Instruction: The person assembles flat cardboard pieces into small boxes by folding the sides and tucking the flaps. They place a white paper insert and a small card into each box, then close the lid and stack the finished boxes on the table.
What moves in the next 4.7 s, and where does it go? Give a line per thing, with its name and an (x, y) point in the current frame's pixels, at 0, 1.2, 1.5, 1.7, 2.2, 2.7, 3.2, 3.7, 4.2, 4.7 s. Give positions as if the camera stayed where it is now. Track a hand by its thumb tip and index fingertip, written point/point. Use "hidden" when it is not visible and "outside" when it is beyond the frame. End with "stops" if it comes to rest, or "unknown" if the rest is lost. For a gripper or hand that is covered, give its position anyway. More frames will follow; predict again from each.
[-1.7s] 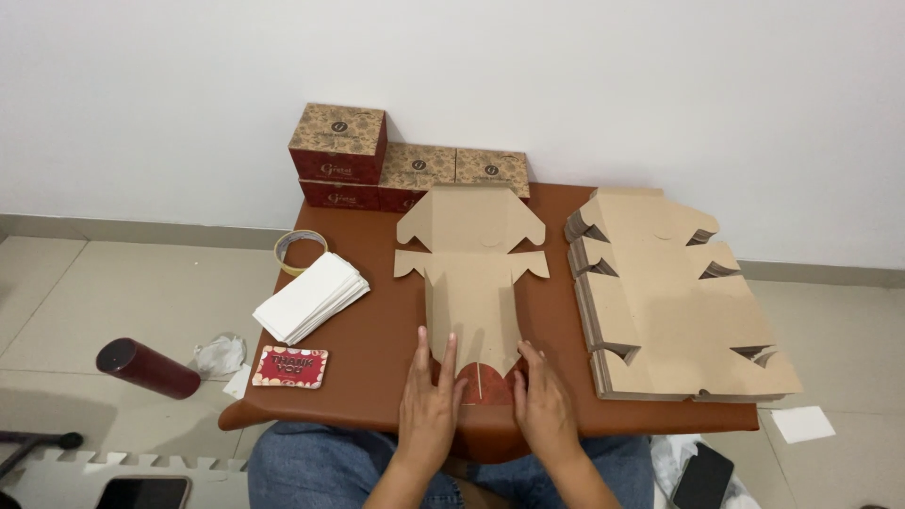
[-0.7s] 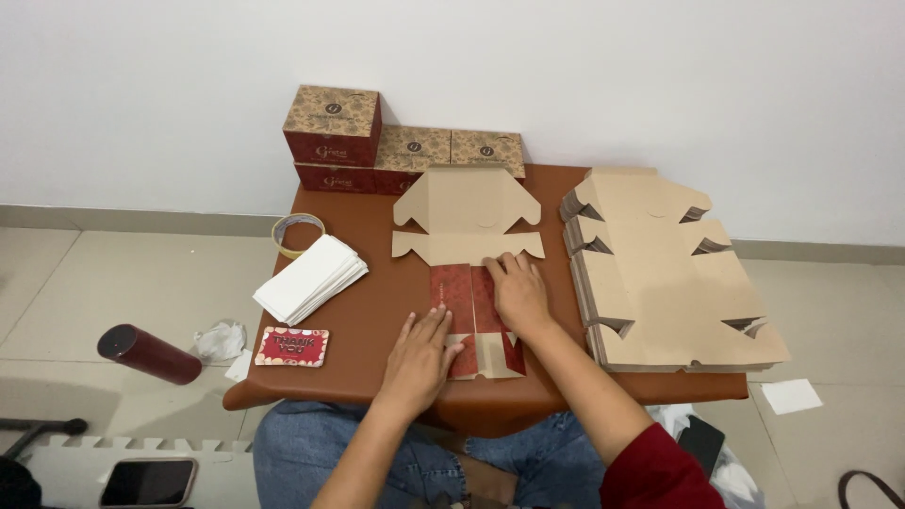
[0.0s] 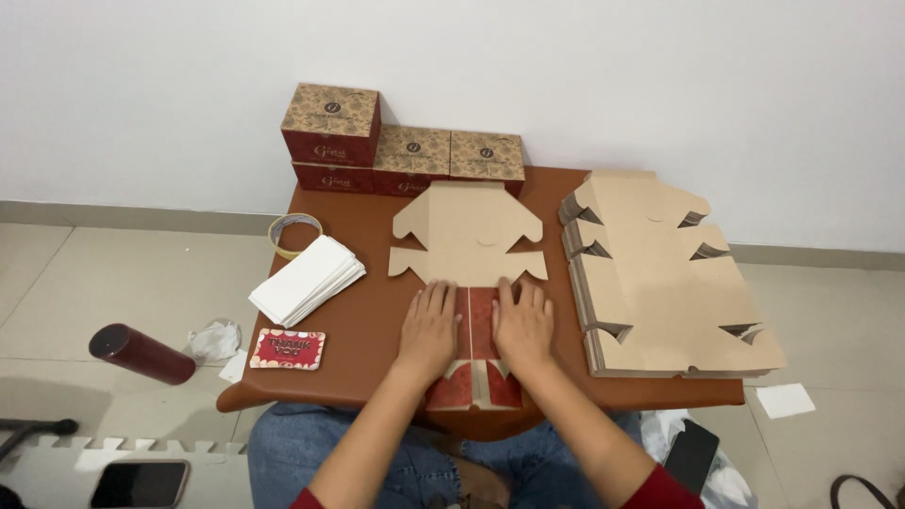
red and kraft cardboard box: (470, 287) (470, 310) (472, 313) (473, 311) (469, 313) (470, 311) (469, 316) (482, 302) (484, 301) (481, 288)
left hand: (460, 316)/(453, 285) (462, 327)/(443, 284) (470, 308)/(460, 273) (459, 297)/(461, 274) (452, 284)/(428, 268) (451, 278)/(435, 256) (453, 245)/(457, 227) (433, 247)/(430, 230) (448, 294)/(473, 263) (463, 319)/(471, 328)
right hand: (495, 305)/(502, 283) (507, 286)/(495, 278) (497, 274)/(514, 255) (497, 272)/(500, 241) (497, 235)/(492, 222) (493, 234)/(489, 223) (496, 237)/(490, 225) (549, 234)/(547, 214) (524, 421)/(547, 370) (516, 380)/(516, 374)

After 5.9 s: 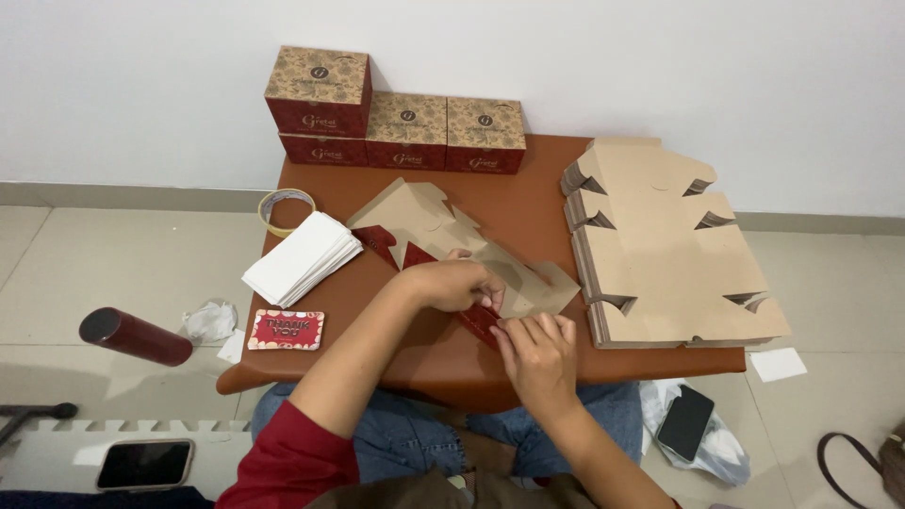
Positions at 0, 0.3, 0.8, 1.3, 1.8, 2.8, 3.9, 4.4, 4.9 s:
red and kraft cardboard box: (464, 257) (450, 259) (455, 270) (440, 267) (432, 269) (438, 263) (437, 267) (454, 268) (476, 261)
left hand: (485, 304)/(491, 312) (496, 340)/(509, 311) (488, 358)/(489, 354) (459, 384)/(450, 345) (431, 371)/(417, 372) (440, 334)/(431, 331) (442, 335)/(436, 332) (432, 334)/(422, 326) (460, 342)/(467, 322)
right hand: (495, 327)/(501, 327) (542, 325)/(523, 321) (582, 320)/(576, 314) (472, 369)/(468, 361) (446, 325)/(448, 321) (477, 287)/(461, 273) (481, 308)/(467, 307) (528, 297)/(494, 287) (487, 327)/(485, 320)

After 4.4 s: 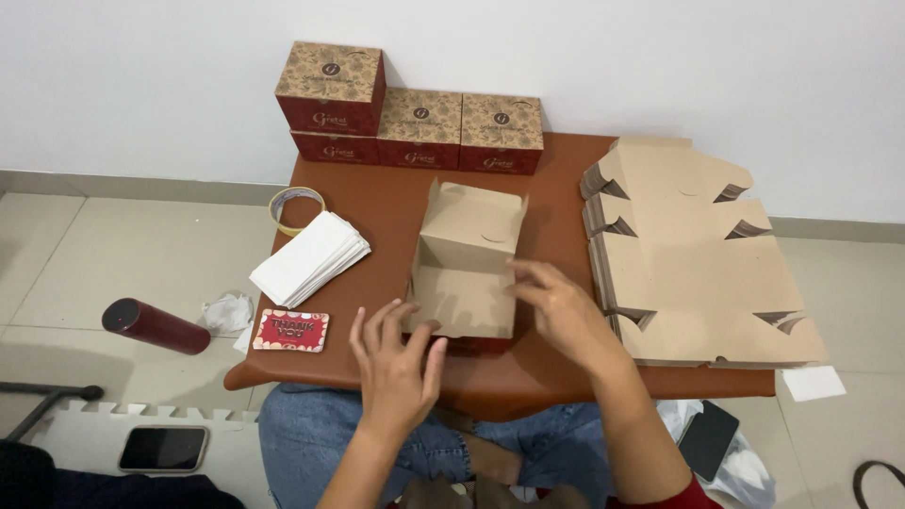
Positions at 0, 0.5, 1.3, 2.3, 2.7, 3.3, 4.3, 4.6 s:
red and kraft cardboard box: (468, 269) (491, 263) (494, 264) (489, 276) (496, 264) stops
left hand: (442, 339)/(433, 329) (471, 348)/(479, 328) (435, 287)/(443, 284) (466, 352)/(467, 306) (460, 330)/(461, 304) (274, 342)/(239, 319) (301, 316)/(278, 287) (297, 314)/(268, 280)
right hand: (544, 302)/(509, 291) (500, 333)/(499, 326) (515, 325)/(513, 324) (536, 332)/(517, 300) (546, 330)/(540, 299) (334, 355)/(337, 308) (302, 282)/(287, 272) (303, 282)/(294, 280)

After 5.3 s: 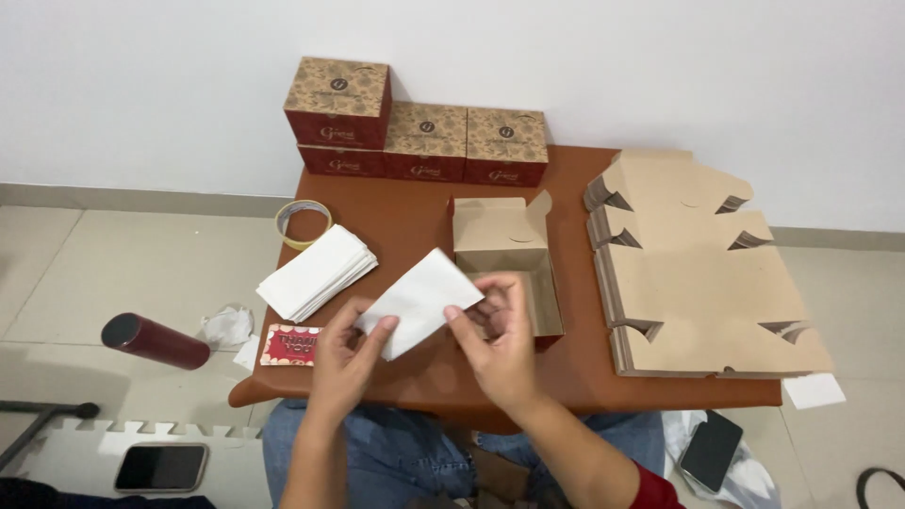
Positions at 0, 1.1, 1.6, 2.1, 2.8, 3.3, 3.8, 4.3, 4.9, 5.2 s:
red and kraft cardboard box: (506, 271) (506, 271) (506, 271) (506, 271) (506, 271) (506, 271) (506, 271) (501, 277) (504, 267) (508, 301)
white paper insert: (420, 303) (502, 292) (483, 294) (499, 291) stops
red thank-you card: (290, 345) (290, 345) (290, 345) (291, 342) (298, 337) (472, 314) (503, 318) (498, 326) stops
left hand: (392, 322)/(392, 320) (469, 286)/(471, 282) (314, 332)/(312, 303) (287, 364)/(264, 336) (265, 353)/(252, 326) (456, 313)/(466, 291) (471, 299)/(479, 298) (488, 268)/(479, 254) (436, 251)/(423, 203) (447, 292)/(445, 253)
right hand: (450, 316)/(475, 289) (528, 282)/(526, 286) (511, 272)/(500, 267) (314, 371)/(320, 319) (329, 358)/(330, 310) (494, 306)/(480, 287) (516, 294)/(516, 297) (520, 238)/(523, 234) (579, 260)/(582, 223) (569, 293)/(579, 259)

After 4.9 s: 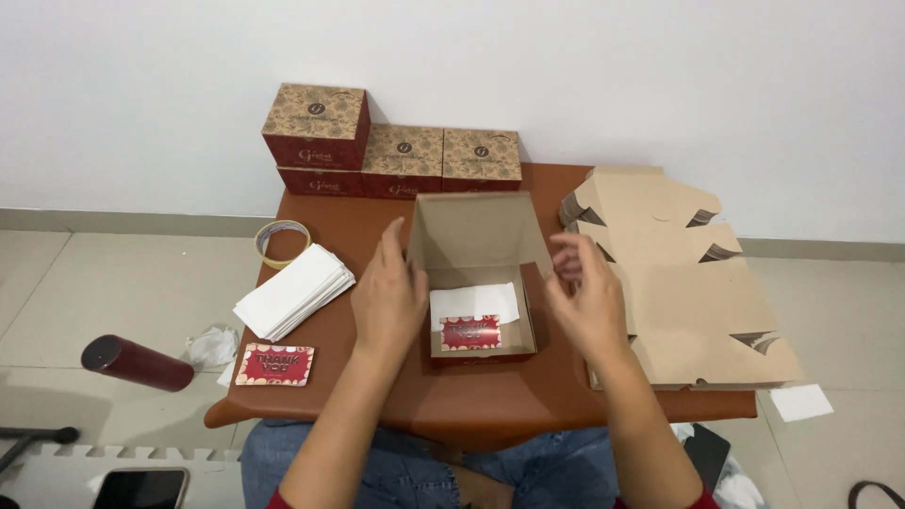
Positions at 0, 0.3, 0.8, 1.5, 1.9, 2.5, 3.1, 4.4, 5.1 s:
red and kraft cardboard box: (478, 283) (482, 318) stops
left hand: (412, 268)/(399, 222) (423, 309)/(420, 271) (427, 334)/(422, 287) (431, 340)/(427, 286) (432, 339)/(431, 287) (435, 339)/(436, 293) (431, 343)/(426, 292) (441, 354)/(445, 344) (442, 368)/(444, 340)
right hand: (552, 275)/(554, 239) (543, 308)/(551, 274) (544, 327)/(530, 285) (546, 327)/(531, 289) (551, 322)/(534, 289) (554, 322)/(545, 291) (551, 343)/(539, 306) (536, 355)/(532, 345) (537, 376)/(533, 350)

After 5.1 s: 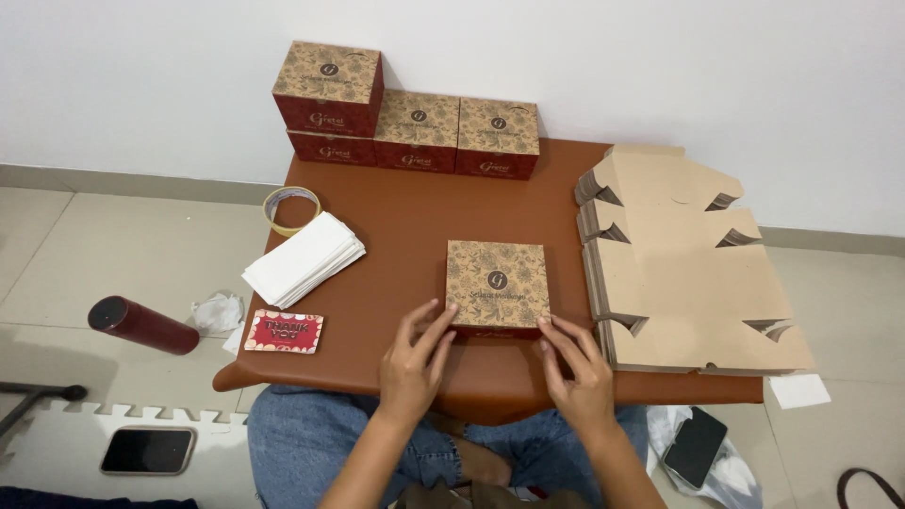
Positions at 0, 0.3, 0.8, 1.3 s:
red and kraft cardboard box: (496, 290) (482, 274) (440, 127) (426, 113)
left hand: (451, 335)/(454, 307) (431, 314)/(431, 286) (399, 152)/(399, 130) (383, 121)/(386, 126)
right hand: (545, 347)/(542, 321) (530, 323)/(526, 302) (485, 158)/(482, 145) (469, 139)/(464, 131)

